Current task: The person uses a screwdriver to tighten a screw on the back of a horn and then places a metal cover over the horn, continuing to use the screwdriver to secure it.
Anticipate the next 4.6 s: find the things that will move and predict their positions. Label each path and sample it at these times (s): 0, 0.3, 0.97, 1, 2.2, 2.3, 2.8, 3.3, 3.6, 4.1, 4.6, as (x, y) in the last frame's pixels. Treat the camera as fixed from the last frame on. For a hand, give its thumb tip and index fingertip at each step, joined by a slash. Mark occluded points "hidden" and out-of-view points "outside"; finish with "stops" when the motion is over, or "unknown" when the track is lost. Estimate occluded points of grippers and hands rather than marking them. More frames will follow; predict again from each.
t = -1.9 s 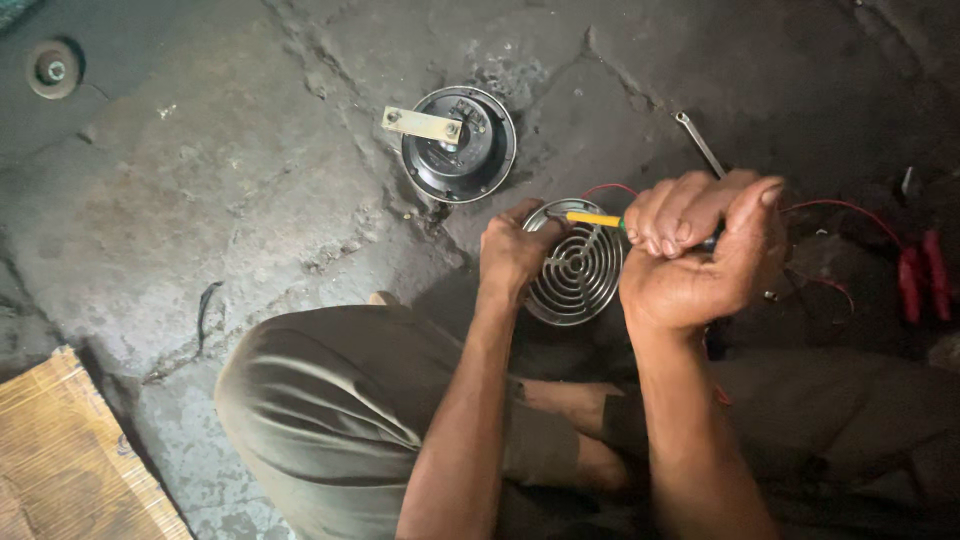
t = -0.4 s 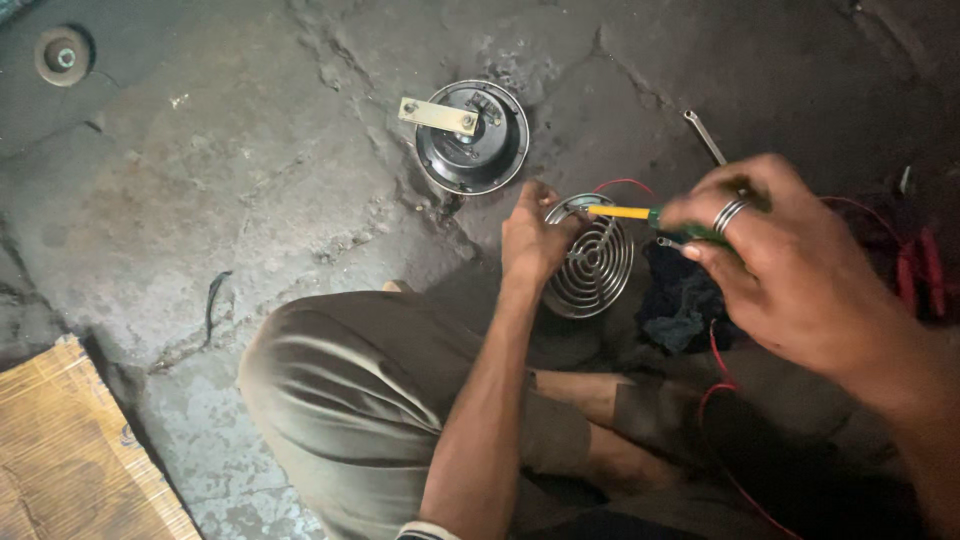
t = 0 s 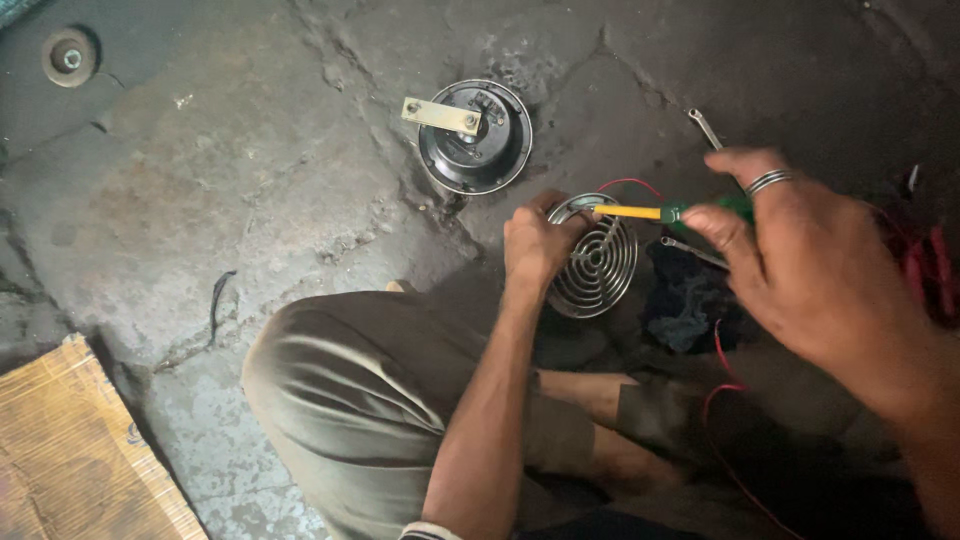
screwdriver with green handle and yellow shaft: (669, 214) (671, 210) (679, 210) (678, 213) (678, 221) (678, 220) (714, 222) (705, 231) (701, 229) (681, 181) (688, 202)
left hand: (594, 217)/(564, 200) (593, 217)/(557, 199) (597, 215)/(565, 194) (598, 215)/(563, 193) (596, 218)/(559, 199) (595, 217)/(553, 194) (586, 221)/(572, 198) (584, 225)/(564, 201) (589, 228)/(576, 201) (590, 228)/(586, 208) (593, 228)/(584, 208)
right hand: (703, 235)/(709, 190) (692, 231)/(712, 190) (700, 230)/(715, 193) (704, 232)/(714, 204) (702, 251)/(699, 216) (704, 253)/(699, 218) (738, 246)/(744, 224) (742, 245)/(740, 226) (734, 242)/(729, 222) (710, 151)/(725, 169) (871, 160)/(778, 195)

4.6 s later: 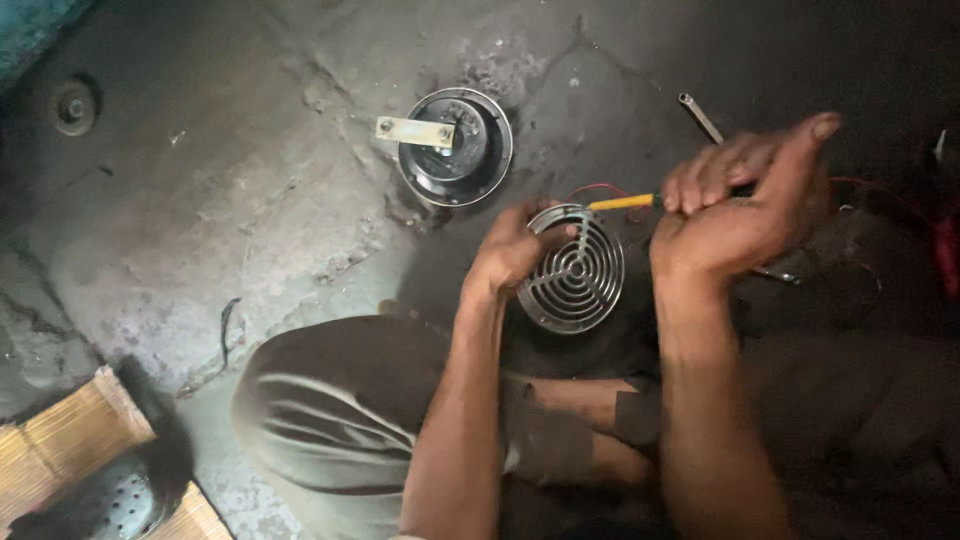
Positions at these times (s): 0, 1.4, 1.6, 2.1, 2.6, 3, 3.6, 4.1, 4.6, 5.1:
right hand: (841, 138)/(749, 184) (675, 221)/(675, 191) (672, 225)/(672, 191) (701, 213)/(696, 191) (658, 236)/(653, 195) (688, 197)/(700, 155) (667, 228)/(666, 194) (681, 198)/(690, 174) (674, 221)/(669, 185) (669, 228)/(663, 193)

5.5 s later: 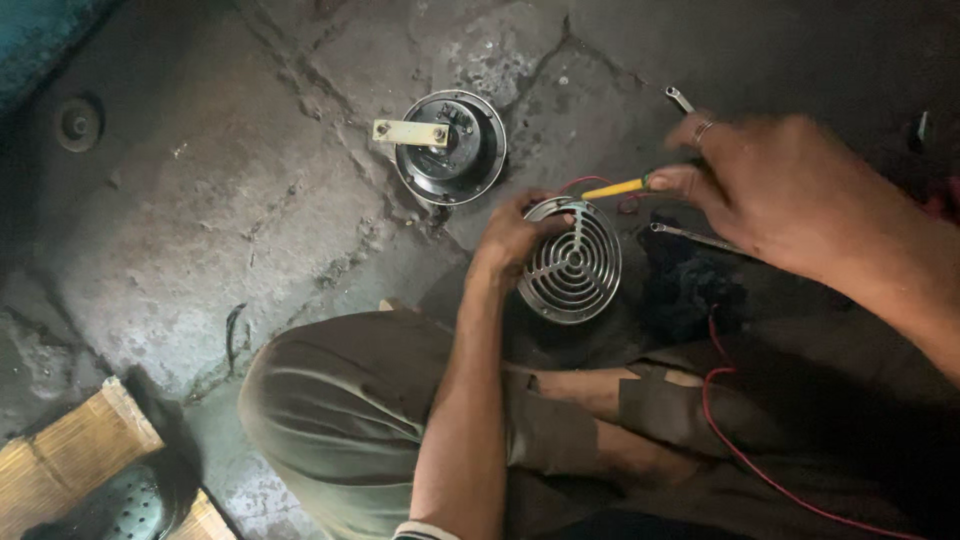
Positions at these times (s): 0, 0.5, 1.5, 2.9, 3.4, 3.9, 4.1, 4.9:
round horn with chrome grille cover: (571, 260) (576, 255) (602, 274) (607, 260) stops
screwdriver with green handle and yellow shaft: (648, 183) (704, 200) (722, 227) (670, 183) (681, 163) (713, 184) (678, 186) (685, 165)
left hand: (569, 224)/(562, 202) (557, 217)/(562, 202) (605, 237)/(594, 217) (605, 222)/(579, 205) (602, 222)/(579, 208) (608, 226)/(581, 206) stops
right hand: (675, 197)/(687, 165) (726, 207)/(734, 190) (747, 236)/(762, 216) (864, 120)/(771, 169) (869, 89)/(770, 139) (901, 127)/(813, 148) (859, 108)/(784, 179) (723, 152)/(729, 144)

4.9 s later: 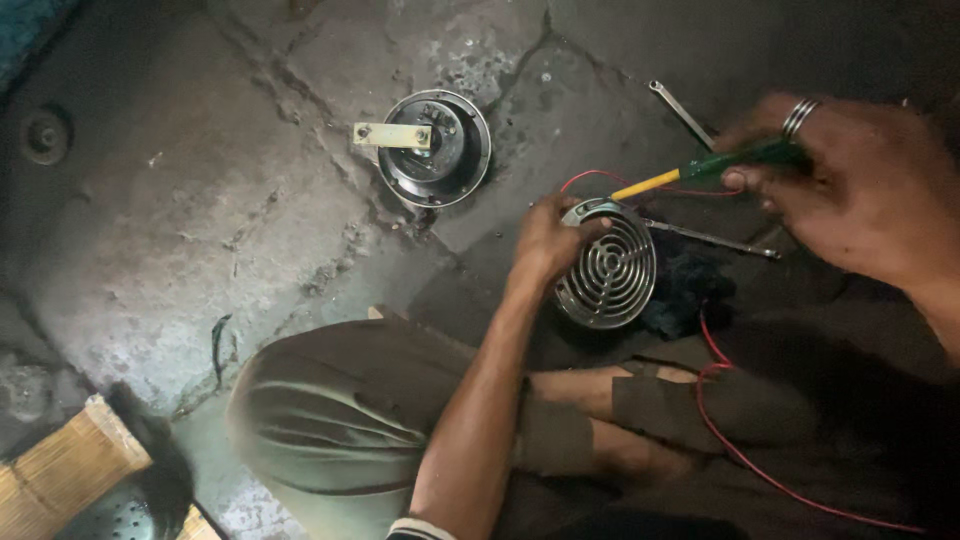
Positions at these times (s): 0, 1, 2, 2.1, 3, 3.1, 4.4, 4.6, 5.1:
screwdriver with green handle and yellow shaft: (687, 171) (707, 186) (712, 194) (690, 198) (716, 217) (687, 206) (687, 214) (707, 214) (772, 184)
left hand: (606, 226)/(583, 209) (607, 225)/(579, 207) (608, 224)/(580, 207) (609, 225)/(578, 206) (613, 226)/(587, 208) (613, 226)/(586, 207) (579, 217)/(584, 208) stops
right hand: (727, 158)/(732, 148) (728, 204)/(730, 177) (760, 200)/(786, 202) (778, 218)/(693, 173) (740, 225)/(738, 177) (775, 238)/(721, 207) (751, 239)/(694, 212) (705, 227)/(699, 189) (820, 215)/(781, 178)

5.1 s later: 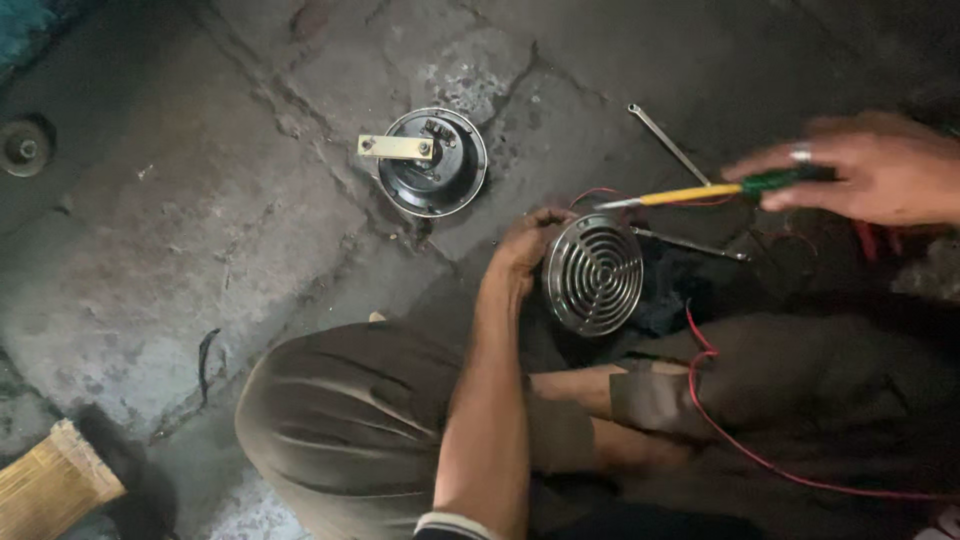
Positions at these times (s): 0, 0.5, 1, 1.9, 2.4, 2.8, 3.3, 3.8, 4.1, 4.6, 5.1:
round horn with chrome grille cover: (594, 274) (590, 292) (632, 310) (635, 298) (620, 280) (604, 275) (611, 273) stops
screwdriver with green handle and yellow shaft: (742, 186) (720, 232) (720, 232) (720, 232) (720, 232) (720, 232) (718, 241) (675, 179) (631, 195) (623, 160) (594, 145)
long silver ring wrench: (672, 147) (682, 141) (665, 127) (718, 199) (670, 199) (547, 155) (571, 149) (562, 158) (574, 152) (574, 150) (557, 148)
left hand: (569, 221)/(574, 218) (581, 249)/(564, 230) (661, 328)/(664, 294) (655, 319)/(636, 272) (638, 288)/(620, 262) (586, 230)/(577, 240) (600, 232)/(584, 232) (605, 234)/(584, 238) (597, 239)/(584, 233) (603, 237)/(588, 232) (603, 231)/(586, 230)
right hand: (780, 216)/(745, 185) (688, 163)/(700, 146) (683, 162)/(685, 149) (711, 255)/(710, 237) (689, 247)/(678, 237) (721, 238)/(745, 224) (733, 222)/(765, 185) (784, 225)/(909, 200) (735, 250)/(840, 228) (735, 229)/(837, 190) (770, 212)/(805, 172)

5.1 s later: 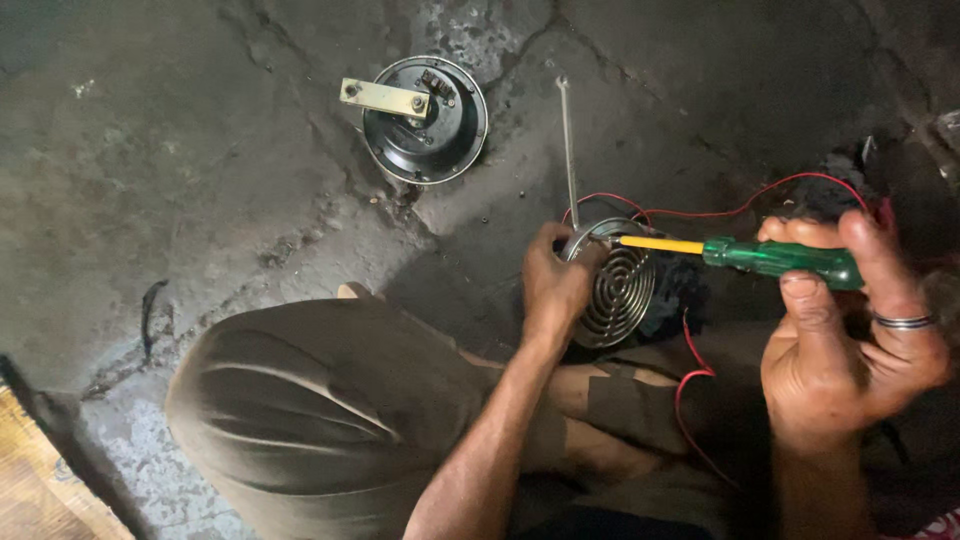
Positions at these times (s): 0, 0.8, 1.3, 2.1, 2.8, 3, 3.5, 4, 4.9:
round horn with chrome grille cover: (610, 285) (611, 283) (608, 282) (608, 282) (610, 278) (610, 276) (608, 272) (603, 274) (601, 266)
screwdriver with green handle and yellow shaft: (711, 251) (716, 250) (724, 251) (744, 234) (757, 211) (767, 208) (778, 222) (707, 219) (686, 229)
long silver ring wrench: (570, 153) (566, 158) (562, 162) (560, 170) (562, 170) (557, 165) (555, 157) stops
left hand: (603, 244)/(583, 239) (601, 243)/(580, 241) (597, 241)/(576, 238) (598, 238)/(577, 236) (596, 235)/(544, 217) (595, 233)/(533, 212) (589, 232)/(545, 220) (589, 231)/(563, 215) (576, 224)/(568, 213)
right hand: (800, 264)/(851, 230) (828, 260)/(864, 218) (842, 238)/(857, 201) (817, 215)/(846, 183) (803, 181)/(844, 148) (815, 197)/(854, 153) (807, 202)/(830, 181) (796, 201)/(803, 174) (793, 200)/(798, 182)

